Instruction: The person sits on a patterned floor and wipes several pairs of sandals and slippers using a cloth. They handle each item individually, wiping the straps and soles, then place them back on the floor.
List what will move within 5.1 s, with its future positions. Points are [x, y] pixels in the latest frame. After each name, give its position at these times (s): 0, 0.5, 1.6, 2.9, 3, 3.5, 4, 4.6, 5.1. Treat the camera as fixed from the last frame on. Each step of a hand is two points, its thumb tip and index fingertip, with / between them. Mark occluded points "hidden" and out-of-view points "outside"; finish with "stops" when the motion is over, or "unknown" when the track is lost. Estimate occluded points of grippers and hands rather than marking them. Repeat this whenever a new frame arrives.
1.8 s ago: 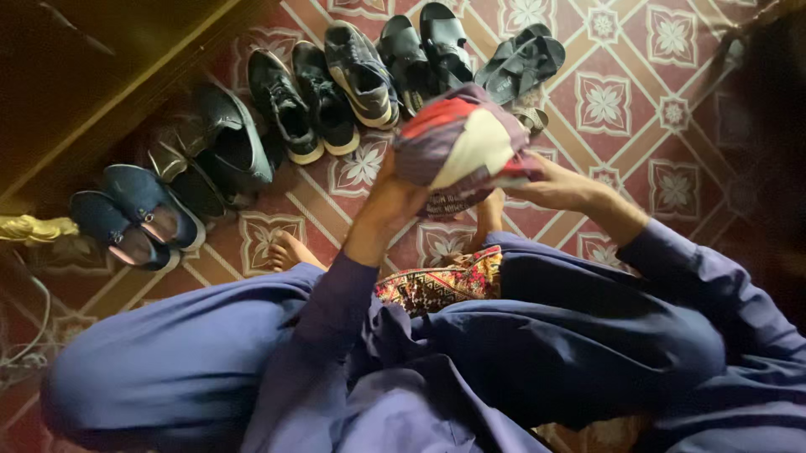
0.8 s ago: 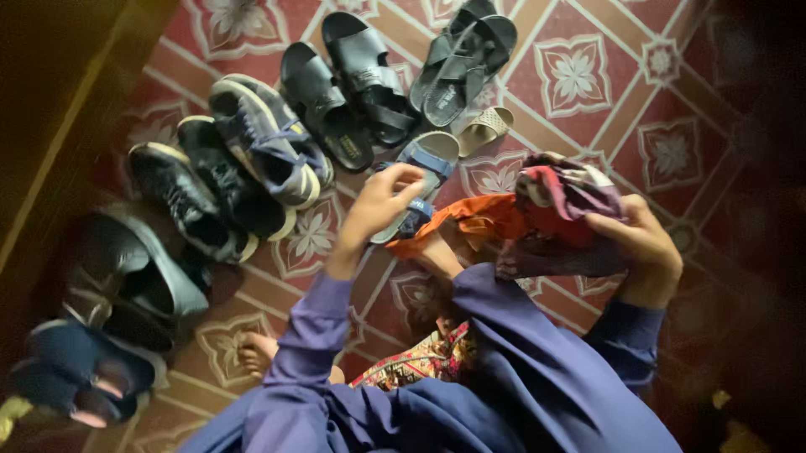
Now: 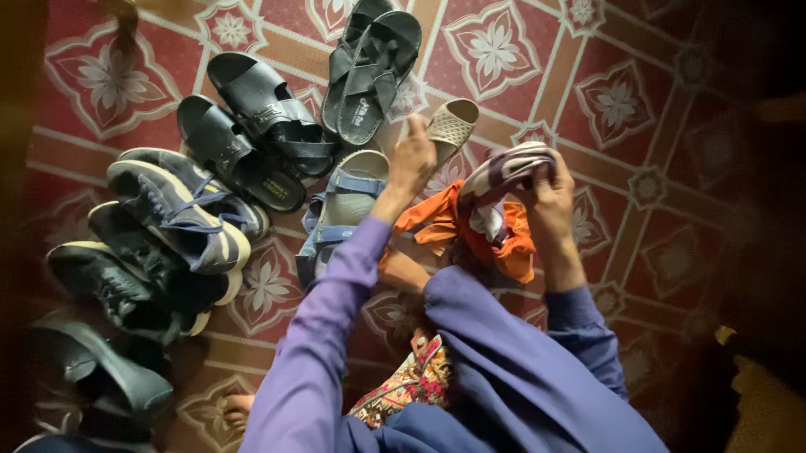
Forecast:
purple, red and white cloth: [504, 186] [415, 185] [384, 213] [387, 208] [397, 207] [393, 213] [389, 208] [394, 204] [402, 218]
small beige perforated slipper: [446, 133] [369, 186] [328, 182] [372, 212] [364, 208] [359, 182] [363, 178] [373, 180] [360, 182]
left hand: [423, 136]/[418, 128] [371, 211]/[356, 175] [299, 198]/[330, 178] [353, 223]/[355, 201] [334, 212]/[354, 198] [345, 188]/[345, 172] [336, 189]/[345, 169] [376, 209]/[363, 183] [330, 190]/[351, 175]
right hand: [538, 165]/[528, 153] [425, 167]/[414, 151] [351, 238]/[333, 224] [390, 191]/[373, 185] [390, 182]/[375, 169] [376, 212]/[377, 203] [391, 206]/[385, 190] [399, 195]/[391, 175] [395, 226]/[385, 210]

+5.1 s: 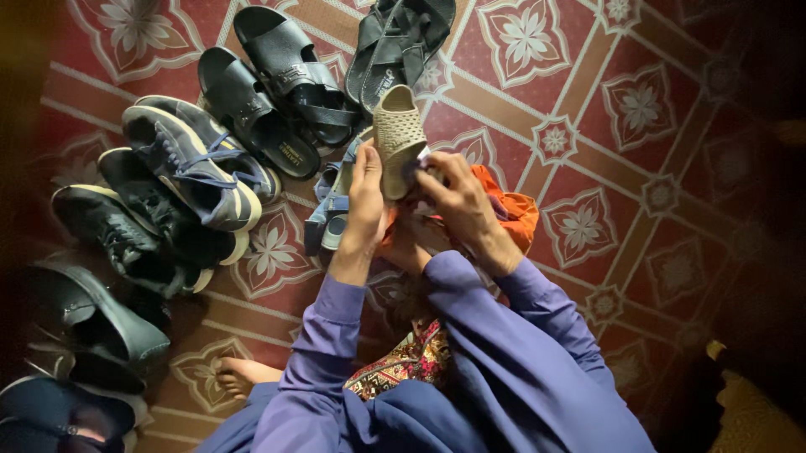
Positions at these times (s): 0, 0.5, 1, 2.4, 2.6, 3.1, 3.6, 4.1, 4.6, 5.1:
purple, red and white cloth: [436, 182] [434, 187] [430, 186] [434, 183] [444, 180] [402, 177] [417, 188] [422, 185] [431, 212] [410, 193]
small beige perforated slipper: [398, 141] [404, 135] [437, 109] [430, 117] stops
small beige perforated slipper: hidden hidden hidden outside outside [367, 154] [399, 162] [404, 174] [386, 170] [381, 160]
left hand: [367, 147]/[388, 136] [379, 139]/[397, 133] [434, 120]/[427, 106] outside [352, 36]/[350, 11] [378, 203]/[371, 168] [374, 195]/[385, 166] [405, 211]/[383, 171] [357, 198]/[371, 173] [369, 182]/[399, 176]
right hand: [427, 190]/[420, 172] [417, 208]/[408, 182] [453, 216]/[441, 196] [482, 207]/[470, 181] [480, 179]/[476, 159] [386, 186]/[393, 157] [429, 190]/[417, 163] [420, 179]/[415, 159] [385, 228]/[381, 211] [395, 196]/[399, 182]

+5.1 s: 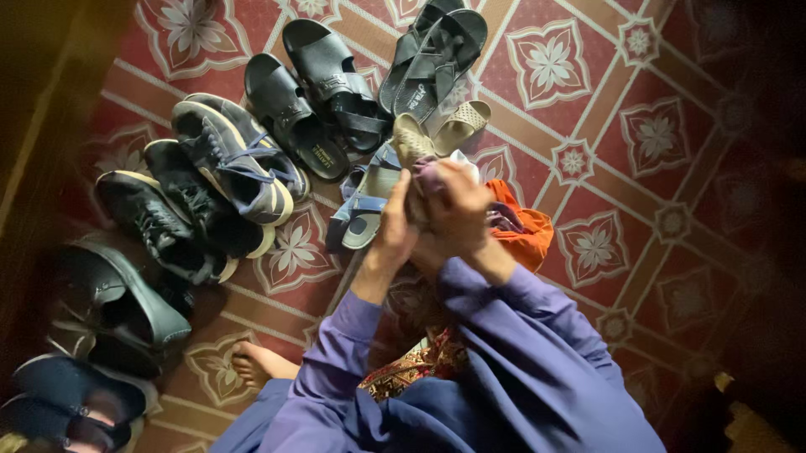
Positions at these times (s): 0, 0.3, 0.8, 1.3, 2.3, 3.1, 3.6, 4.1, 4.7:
purple, red and white cloth: [441, 180] [448, 198] [436, 175] [431, 219] [382, 322] [375, 339] [361, 371] [388, 328] [385, 337]
small beige perforated slipper: [412, 151] [381, 146] [416, 157] [381, 226] [360, 315] [344, 266] [329, 257] [345, 248] [344, 258]
left hand: [399, 171]/[426, 168] [360, 161]/[391, 153] [397, 183]/[414, 190] [362, 243]/[371, 207] [353, 307]/[355, 268] [332, 279]/[363, 293] [310, 273]/[342, 282] [327, 271]/[353, 271] [320, 274]/[368, 256]
right hand: [425, 183]/[431, 169] [418, 225]/[397, 200] [435, 183]/[431, 158] [427, 215]/[417, 206] [378, 306]/[352, 283] [385, 318]/[356, 299] [377, 374]/[340, 368] [402, 369]/[366, 374] [390, 348]/[368, 333]

